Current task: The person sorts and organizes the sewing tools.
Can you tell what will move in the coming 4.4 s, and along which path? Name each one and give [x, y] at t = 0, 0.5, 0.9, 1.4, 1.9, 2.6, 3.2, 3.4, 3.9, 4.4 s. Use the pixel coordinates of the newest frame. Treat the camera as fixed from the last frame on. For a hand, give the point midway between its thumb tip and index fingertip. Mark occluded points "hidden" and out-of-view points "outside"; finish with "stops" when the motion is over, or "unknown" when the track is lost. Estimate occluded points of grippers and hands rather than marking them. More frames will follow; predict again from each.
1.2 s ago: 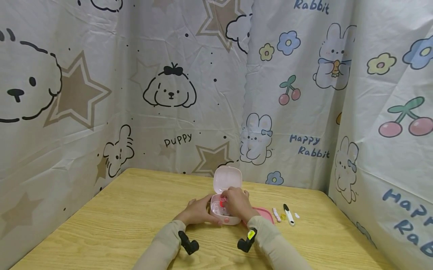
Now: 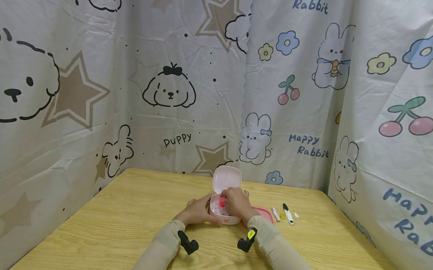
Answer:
right hand: [222, 199] [223, 198] [223, 197] [229, 193] [236, 187] [245, 191] [242, 195] stops

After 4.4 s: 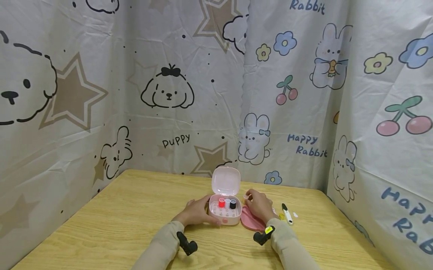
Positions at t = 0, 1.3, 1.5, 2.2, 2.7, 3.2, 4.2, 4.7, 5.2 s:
peach thread spool: [247, 197] [248, 193] [247, 192] [243, 190] [232, 191] [222, 195] [217, 199] stops
right hand: [244, 197] [245, 192] [245, 190] [241, 188] [230, 189] [221, 193] [216, 197] stops

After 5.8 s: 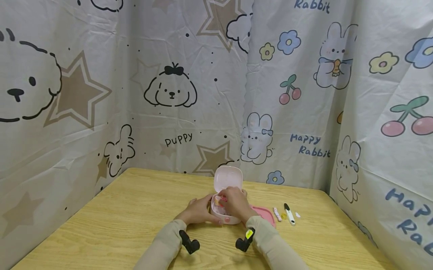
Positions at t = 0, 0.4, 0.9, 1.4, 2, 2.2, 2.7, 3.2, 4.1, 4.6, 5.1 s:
pink divided tray insert: [264, 215] [264, 215] [264, 215] [264, 215] [264, 215] [264, 215] [264, 215] [264, 215] [256, 219] stops
right hand: [219, 198] [219, 198] [219, 199] [220, 198] [228, 195] [230, 194] [236, 196] [243, 196] [246, 210] stops

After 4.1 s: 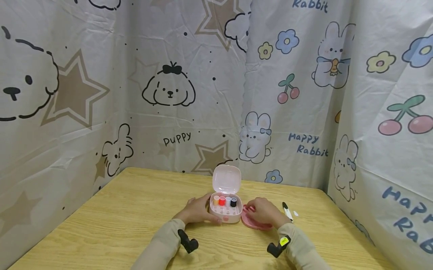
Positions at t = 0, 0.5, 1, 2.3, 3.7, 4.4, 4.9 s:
pink divided tray insert: [254, 217] [254, 218] [254, 218] [254, 214] [245, 207] [231, 206] [224, 204]
right hand: [245, 209] [244, 209] [245, 210] [248, 204] [238, 199] [227, 197] [221, 197]

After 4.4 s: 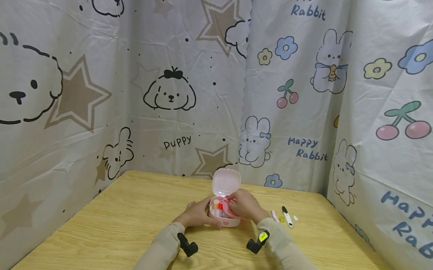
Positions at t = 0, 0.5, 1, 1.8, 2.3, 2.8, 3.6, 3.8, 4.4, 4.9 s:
pink divided tray insert: [231, 208] [224, 207] stops
right hand: [227, 201] [221, 200] [218, 200] [217, 201] [216, 201] [217, 200] [217, 201] [216, 201] [217, 202] [221, 199]

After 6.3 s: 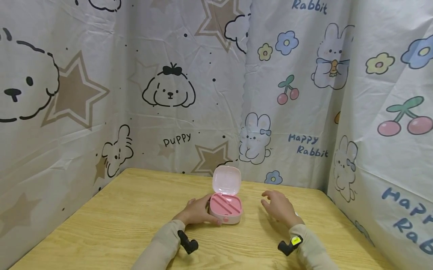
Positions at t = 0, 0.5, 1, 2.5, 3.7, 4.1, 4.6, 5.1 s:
pink and white seam ripper: hidden hidden hidden [272, 207] [273, 201] [270, 200] [265, 200] [263, 199]
right hand: [260, 197] [269, 203] [269, 207] [267, 203] [267, 200] [265, 198] [261, 198] [258, 198]

